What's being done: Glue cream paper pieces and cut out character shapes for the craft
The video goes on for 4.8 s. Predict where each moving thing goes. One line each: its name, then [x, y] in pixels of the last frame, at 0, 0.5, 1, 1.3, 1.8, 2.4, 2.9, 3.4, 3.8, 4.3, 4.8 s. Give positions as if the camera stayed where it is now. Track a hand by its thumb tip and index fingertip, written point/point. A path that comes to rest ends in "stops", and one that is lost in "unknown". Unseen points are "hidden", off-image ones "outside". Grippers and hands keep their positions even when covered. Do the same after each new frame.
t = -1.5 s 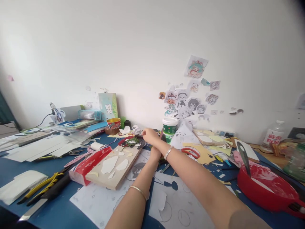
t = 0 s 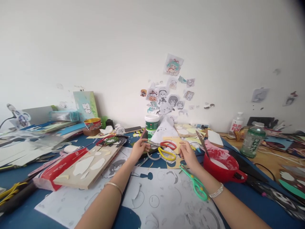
red and yellow scissors: [165, 150] [165, 150] [171, 141] [175, 136] [177, 136] [177, 136] [175, 146] [177, 146] [183, 147] stops
white paper character template: hidden hidden [173, 154] [173, 154] [173, 154] [167, 151] [160, 151] [159, 152] [154, 148] [149, 142] [142, 135]
thin tape roll: [153, 154] [153, 154] [155, 149] [156, 149] [159, 148] stops
left hand: [147, 143]/[148, 141] [152, 144]/[150, 146] [155, 157]/[151, 158] [150, 149]/[149, 151] [164, 155]/[167, 153] [160, 149]/[162, 147] [156, 155]/[157, 147] [157, 157]/[156, 149] [153, 146]/[154, 150] [145, 143]/[145, 146] [139, 137]/[140, 140]
right hand: [179, 145]/[178, 145] [168, 154]/[166, 146] unknown

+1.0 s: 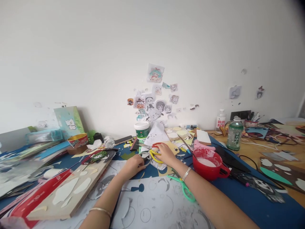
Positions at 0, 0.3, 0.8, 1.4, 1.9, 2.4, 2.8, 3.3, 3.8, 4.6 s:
red and yellow scissors: [160, 147] [163, 142] [165, 141] [165, 142] [166, 151] [167, 152] [172, 152] stops
white paper character template: [160, 165] [160, 165] [160, 165] [155, 159] [148, 160] [148, 162] [143, 157] [137, 153] [129, 146] hidden
thin tape roll: [144, 159] [143, 159] [137, 160] stops
left hand: [146, 166]/[143, 168] [141, 159]/[141, 161] [155, 163]/[159, 160] [150, 157]/[152, 155] [147, 164]/[148, 155] [149, 167]/[148, 158] [144, 155]/[145, 159] [135, 153]/[136, 156] [128, 149]/[130, 151] unknown

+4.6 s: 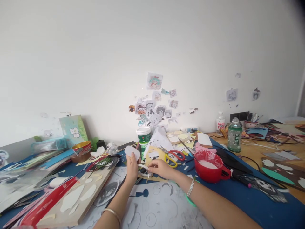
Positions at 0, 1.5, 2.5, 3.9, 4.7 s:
white paper character template: hidden [148, 157] [148, 155] stops
right hand: [146, 169]/[146, 170] [153, 160]/[152, 159] [151, 159]/[153, 160] [156, 152]/[158, 152] [159, 149]/[160, 148]

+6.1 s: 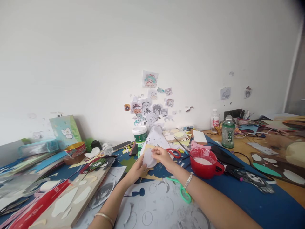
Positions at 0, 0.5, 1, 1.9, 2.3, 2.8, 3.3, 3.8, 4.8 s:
white paper character template: [149, 158] [150, 160] [149, 159] [151, 159] [151, 158] [148, 154] [148, 155] [147, 154] [144, 148]
left hand: [147, 164]/[149, 152] [148, 164]/[151, 154] [148, 164]/[150, 154] [150, 164]/[151, 157] [149, 161]/[148, 166] [148, 157]/[147, 163] [147, 160]/[147, 166] [147, 161]/[146, 167] [141, 153]/[140, 157]
right hand: [152, 155]/[152, 152] [152, 155]/[153, 152] [154, 155]/[152, 152] [151, 161]/[151, 151] [156, 152]/[154, 152] [151, 156]/[150, 158] [150, 158]/[150, 161] stops

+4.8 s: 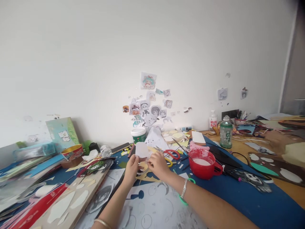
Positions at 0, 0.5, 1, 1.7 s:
white paper character template: [143, 150] [143, 152] [150, 158] [143, 155]
small cream paper piece: [152, 150] [152, 152] [159, 154] hidden
right hand: [149, 161]/[149, 165] [151, 158]/[149, 160] [156, 154]/[152, 157] [146, 155]/[143, 157]

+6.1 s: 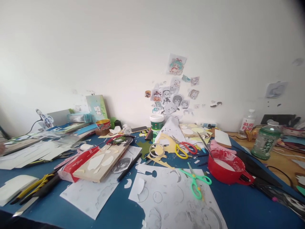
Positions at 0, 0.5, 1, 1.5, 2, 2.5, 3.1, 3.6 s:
small printed paper cutout: hidden hidden hidden [141, 141] [163, 145] [162, 143] [162, 144] [163, 145]

